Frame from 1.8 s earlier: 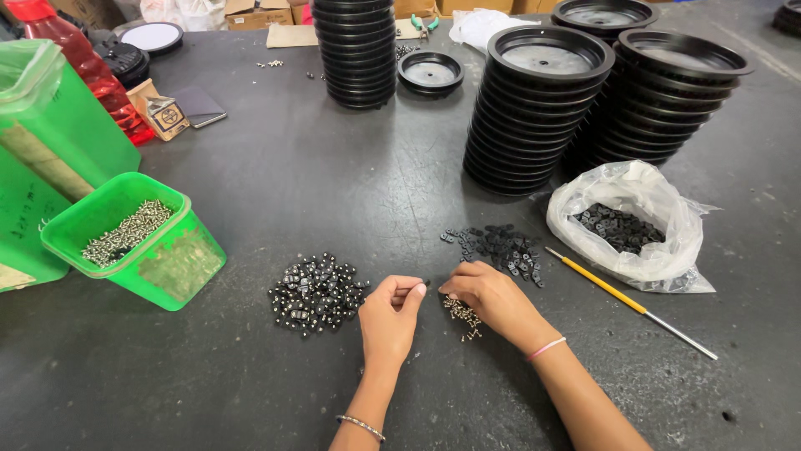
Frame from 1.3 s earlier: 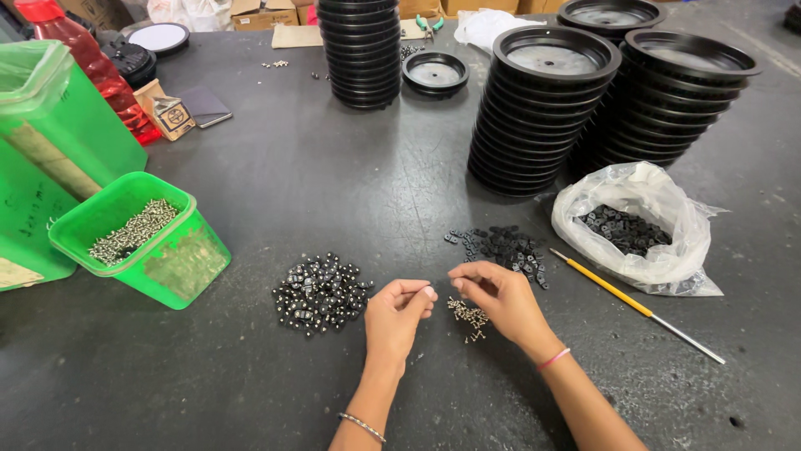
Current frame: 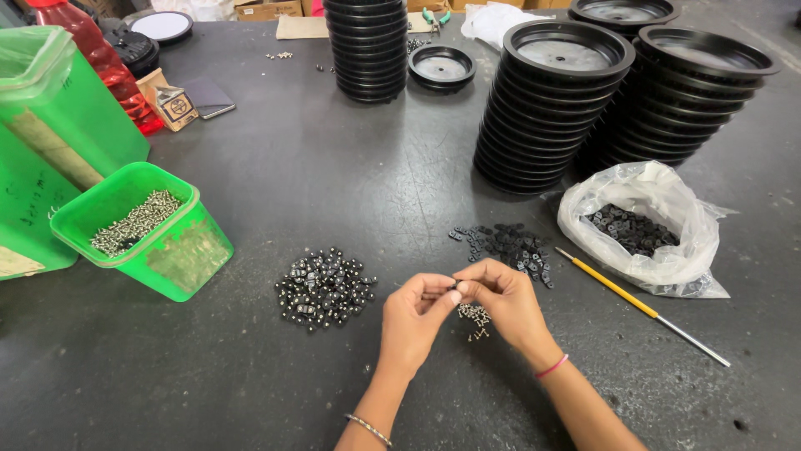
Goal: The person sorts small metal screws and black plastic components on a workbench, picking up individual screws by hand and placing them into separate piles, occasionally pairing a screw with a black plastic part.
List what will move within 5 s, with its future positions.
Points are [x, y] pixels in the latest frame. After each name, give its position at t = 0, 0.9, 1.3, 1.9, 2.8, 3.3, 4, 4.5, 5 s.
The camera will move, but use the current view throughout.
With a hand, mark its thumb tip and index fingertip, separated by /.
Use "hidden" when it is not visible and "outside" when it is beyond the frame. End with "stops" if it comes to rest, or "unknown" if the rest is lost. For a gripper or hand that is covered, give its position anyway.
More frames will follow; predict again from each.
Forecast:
small black plastic part: [456, 284] [439, 277] [446, 281] [451, 284] hidden hidden hidden hidden hidden
left hand: [452, 293]/[452, 286] [439, 286]/[438, 276] [445, 289]/[442, 283] [448, 291]/[447, 285] [330, 276]/[328, 265] [382, 276]/[380, 267] [446, 295]/[442, 287] [452, 292]/[451, 284] [443, 286]/[448, 282]
right hand: [462, 285]/[457, 280] [471, 290]/[468, 282] [465, 285]/[460, 277] [463, 290]/[460, 283] [523, 246]/[520, 235] [512, 286]/[511, 275] [491, 311]/[486, 290] [481, 294]/[476, 285] [499, 283]/[493, 271]

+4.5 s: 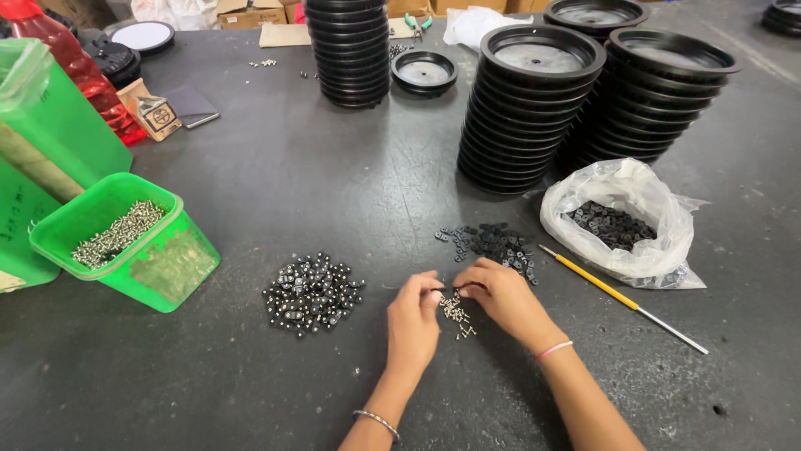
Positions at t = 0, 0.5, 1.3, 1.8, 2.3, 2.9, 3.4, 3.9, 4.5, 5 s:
small black plastic part: [443, 289] [432, 282] [432, 284] [434, 285] [439, 285] [426, 276] [411, 273] [408, 276] [434, 278] [436, 280]
left hand: [436, 291]/[435, 283] [428, 286]/[432, 281] [431, 292]/[430, 285] [431, 290]/[429, 286] [434, 291]/[434, 287] [420, 282]/[422, 277] [412, 280]/[416, 273] [412, 279]/[415, 279] [432, 286]/[431, 279] [437, 288]/[434, 284]
right hand: [465, 292]/[459, 284] [482, 281]/[476, 269] [464, 283]/[464, 276] [445, 290]/[446, 284] [448, 289]/[443, 282] [472, 288]/[468, 274] [470, 287]/[471, 283] [466, 272]/[466, 267] [448, 282]/[442, 275] [447, 283]/[442, 277]

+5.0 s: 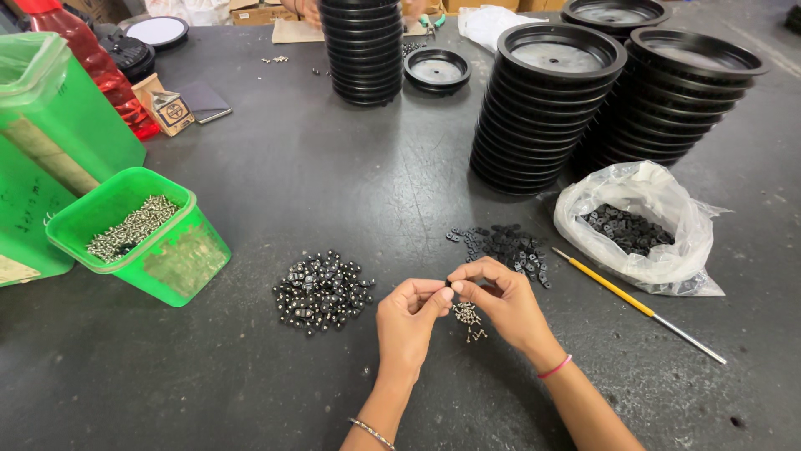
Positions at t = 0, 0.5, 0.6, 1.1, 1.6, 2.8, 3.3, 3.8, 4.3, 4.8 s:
left hand: [449, 292]/[446, 287] [448, 291]/[445, 287] [448, 291]/[445, 287] [447, 293]/[445, 290] [455, 297]/[453, 293] [416, 288]/[410, 283] [434, 292]/[436, 286] [436, 301]/[437, 287] [439, 296]/[436, 289] [443, 297]/[444, 291]
right hand: [460, 286]/[454, 280] [460, 286]/[454, 275] [461, 288]/[453, 276] [460, 293]/[452, 284] [461, 290]/[461, 287] [489, 274]/[488, 267] [478, 289]/[473, 278] [475, 294]/[471, 287] [454, 296]/[457, 288] [458, 293]/[454, 283]

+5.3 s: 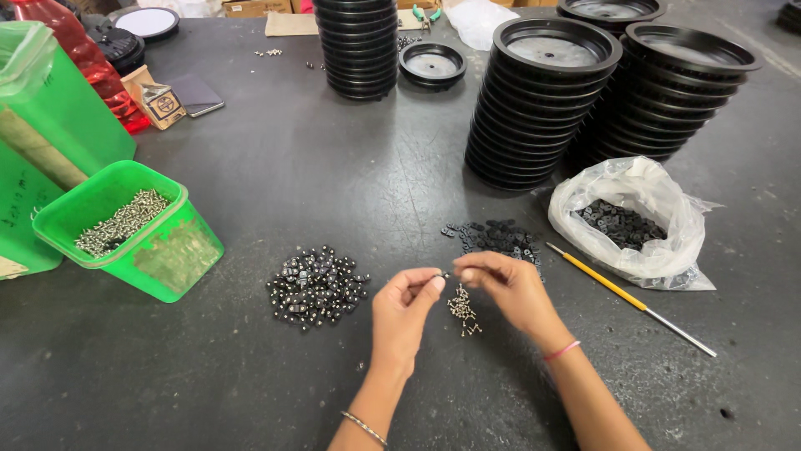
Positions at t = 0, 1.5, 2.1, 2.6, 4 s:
left hand: [440, 283]/[439, 274] [441, 289]/[438, 282] [446, 293]/[445, 289] stops
right hand: [468, 276]/[461, 266] [453, 282]/[454, 275] [455, 285]/[453, 282] stops

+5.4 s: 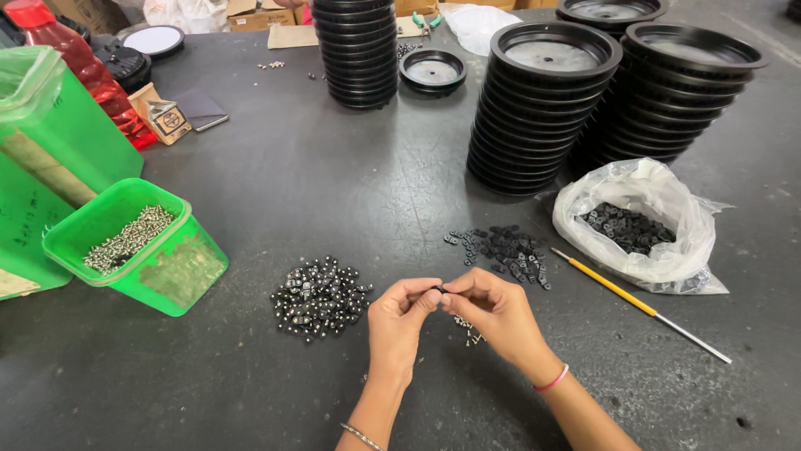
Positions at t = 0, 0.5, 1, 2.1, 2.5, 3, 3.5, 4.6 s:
small black plastic part: hidden hidden hidden [451, 297] [437, 290] [445, 293] [449, 296] [435, 287]
left hand: [438, 293]/[438, 282] [434, 294]/[435, 288] [417, 288]/[417, 281] [447, 302]/[443, 294] [435, 295]/[435, 289] [439, 300]/[437, 293] [446, 303]/[444, 297] [435, 296]/[434, 283]
right hand: [449, 300]/[448, 295] [444, 304]/[443, 301] [449, 301]/[448, 290] [469, 297]/[463, 286] [478, 310]/[472, 302] [460, 302]/[460, 292] stops

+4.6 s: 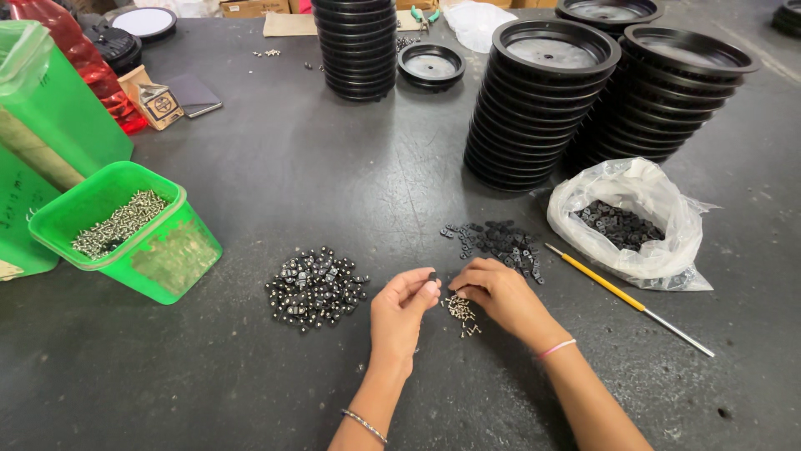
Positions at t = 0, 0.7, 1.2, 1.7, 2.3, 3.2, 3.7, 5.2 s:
small black plastic part: [433, 277] [443, 284] [445, 287] [446, 291] hidden hidden hidden hidden
left hand: [433, 285]/[432, 273] [441, 290]/[438, 285] [442, 295]/[441, 288] [440, 292]/[441, 287] [357, 272]/[347, 261] [423, 279]/[418, 276] [418, 279]/[415, 274] [438, 288]/[438, 281]
right hand: [462, 294]/[456, 286] [456, 290]/[454, 281] [456, 291]/[455, 285] [453, 292]/[447, 285] [490, 268]/[491, 257] [444, 292]/[444, 284] [443, 292]/[442, 285] [452, 283]/[447, 274]

